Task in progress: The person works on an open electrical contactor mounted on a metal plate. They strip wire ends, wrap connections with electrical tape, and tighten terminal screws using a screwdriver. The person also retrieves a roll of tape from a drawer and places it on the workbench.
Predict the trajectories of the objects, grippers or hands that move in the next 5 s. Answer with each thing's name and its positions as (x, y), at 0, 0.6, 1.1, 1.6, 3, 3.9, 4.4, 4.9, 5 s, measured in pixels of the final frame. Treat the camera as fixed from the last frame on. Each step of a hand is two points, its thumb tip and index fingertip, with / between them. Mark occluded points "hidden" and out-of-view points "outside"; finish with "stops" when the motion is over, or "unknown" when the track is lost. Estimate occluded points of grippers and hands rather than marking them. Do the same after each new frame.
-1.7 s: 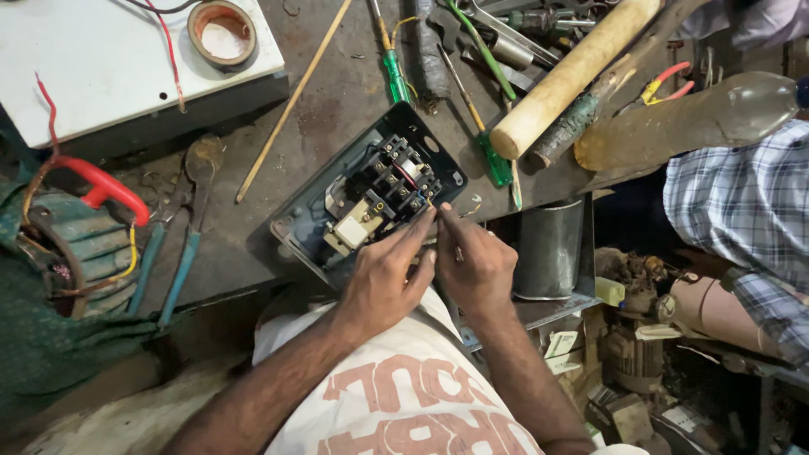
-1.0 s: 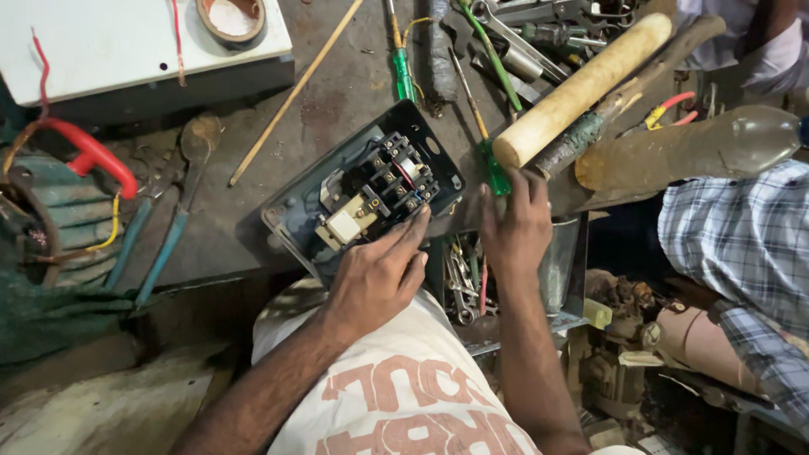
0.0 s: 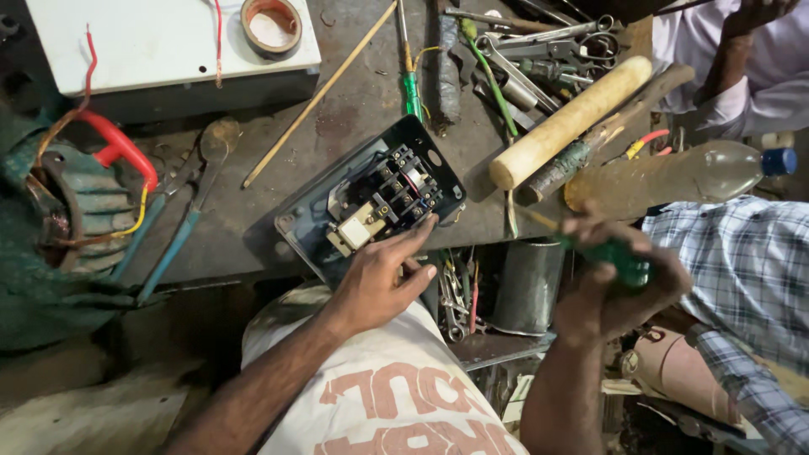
green-handled screwdriver: (569, 238) (458, 240) (445, 243) (448, 242) (528, 210) (486, 200) (497, 194) (502, 195) (505, 193)
left hand: (430, 271)/(431, 214) (436, 276)/(430, 212) (439, 247)/(436, 218) (427, 228)/(424, 216) (430, 224)/(428, 226) (432, 231)/(432, 224) stops
right hand: (615, 259)/(613, 244) (446, 231)/(448, 222) (445, 244)/(450, 226) (442, 238)/(448, 230) (682, 223)/(586, 225) (499, 216)/(526, 187) (505, 213)/(551, 174) (586, 235)/(548, 215) (594, 240)/(548, 239)

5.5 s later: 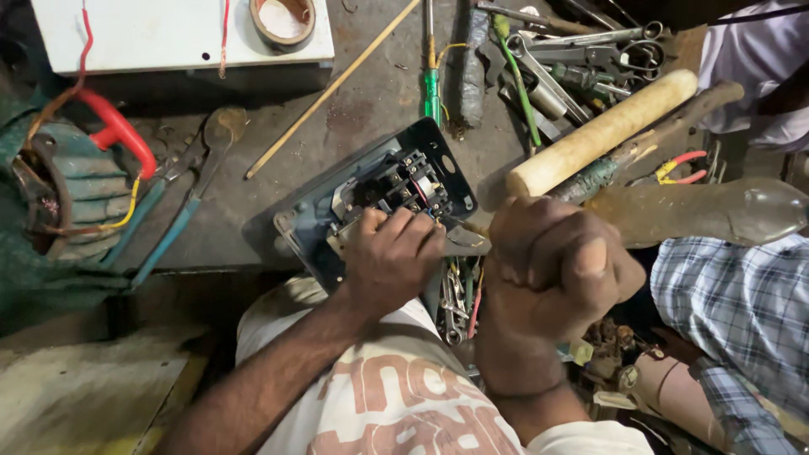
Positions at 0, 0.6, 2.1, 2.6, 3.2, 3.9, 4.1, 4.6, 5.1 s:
contactor on dark metal plate: (377, 207) (377, 207) (377, 207) (377, 207) (377, 207) (377, 207) (377, 208) (361, 195) (369, 201)
green-handled screwdriver: (483, 233) hidden (492, 222) (479, 222) (474, 226) (543, 244) (574, 250) (497, 127) (497, 127)
short black wire: (461, 243) (461, 243) (461, 243) (461, 243) (461, 243) (461, 243) (461, 243) (461, 243) (441, 259)
left hand: (438, 247)/(439, 234) (437, 248)/(440, 233) (439, 240)/(436, 242) (439, 237)/(437, 238) (441, 236)/(439, 237) (433, 251)/(435, 235) (382, 273)/(401, 222) (347, 276)/(342, 225) (406, 283)/(412, 250)
right hand: (597, 254)/(543, 278) (550, 286)/(539, 277) (608, 272)/(606, 262) (597, 279)/(603, 254) (585, 305)/(580, 279) (647, 305)/(642, 291) (544, 261)/(564, 248) (486, 236)/(492, 227) (446, 247)/(445, 242)

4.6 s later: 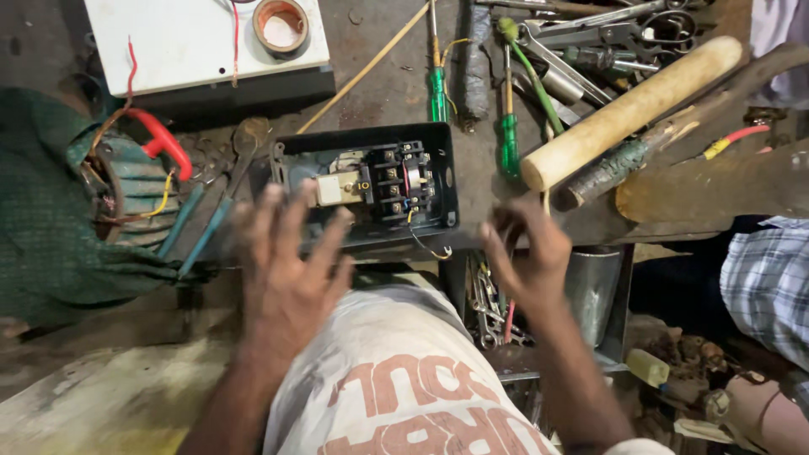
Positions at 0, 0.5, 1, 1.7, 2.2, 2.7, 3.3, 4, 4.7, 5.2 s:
short black wire: (425, 245) (437, 241) (435, 226) (433, 220) (430, 217) (436, 186) stops
metal tool drawer: (546, 311) (546, 311) (546, 311) (546, 311) (546, 311) (546, 311) (546, 311) (546, 311) (548, 308) (564, 303)
left hand: (355, 263)/(344, 212) (410, 269)/(414, 235) (416, 266)/(414, 233) (413, 264)/(417, 229) (411, 264)/(415, 229) (406, 263)/(413, 228) (331, 307)/(330, 285) (394, 352)/(407, 337) unknown
right hand: (493, 222)/(499, 213) (456, 237)/(458, 232) (447, 206)/(449, 188) (444, 211)/(445, 186) (445, 202)/(438, 189) (452, 206)/(434, 183) (412, 279)/(423, 226) (521, 417)/(519, 409) (553, 369)/(557, 344) (547, 356)/(559, 332)

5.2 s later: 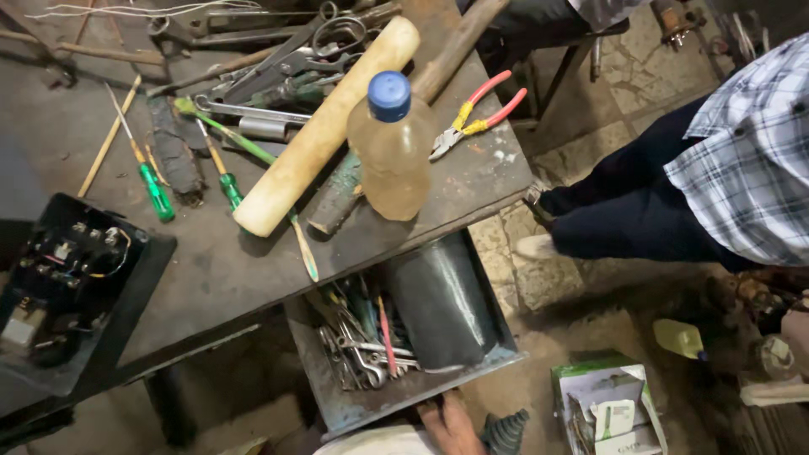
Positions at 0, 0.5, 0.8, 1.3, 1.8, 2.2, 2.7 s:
metal tool drawer: (402, 329) (401, 306) (401, 311) (391, 310) (397, 321) (394, 314) (443, 277)
right hand: (416, 392)/(421, 359) (423, 310)/(416, 303) (425, 316)/(416, 313) (574, 262)/(564, 262) (638, 235)/(631, 237) (696, 203)/(689, 204) (704, 111)/(692, 112)

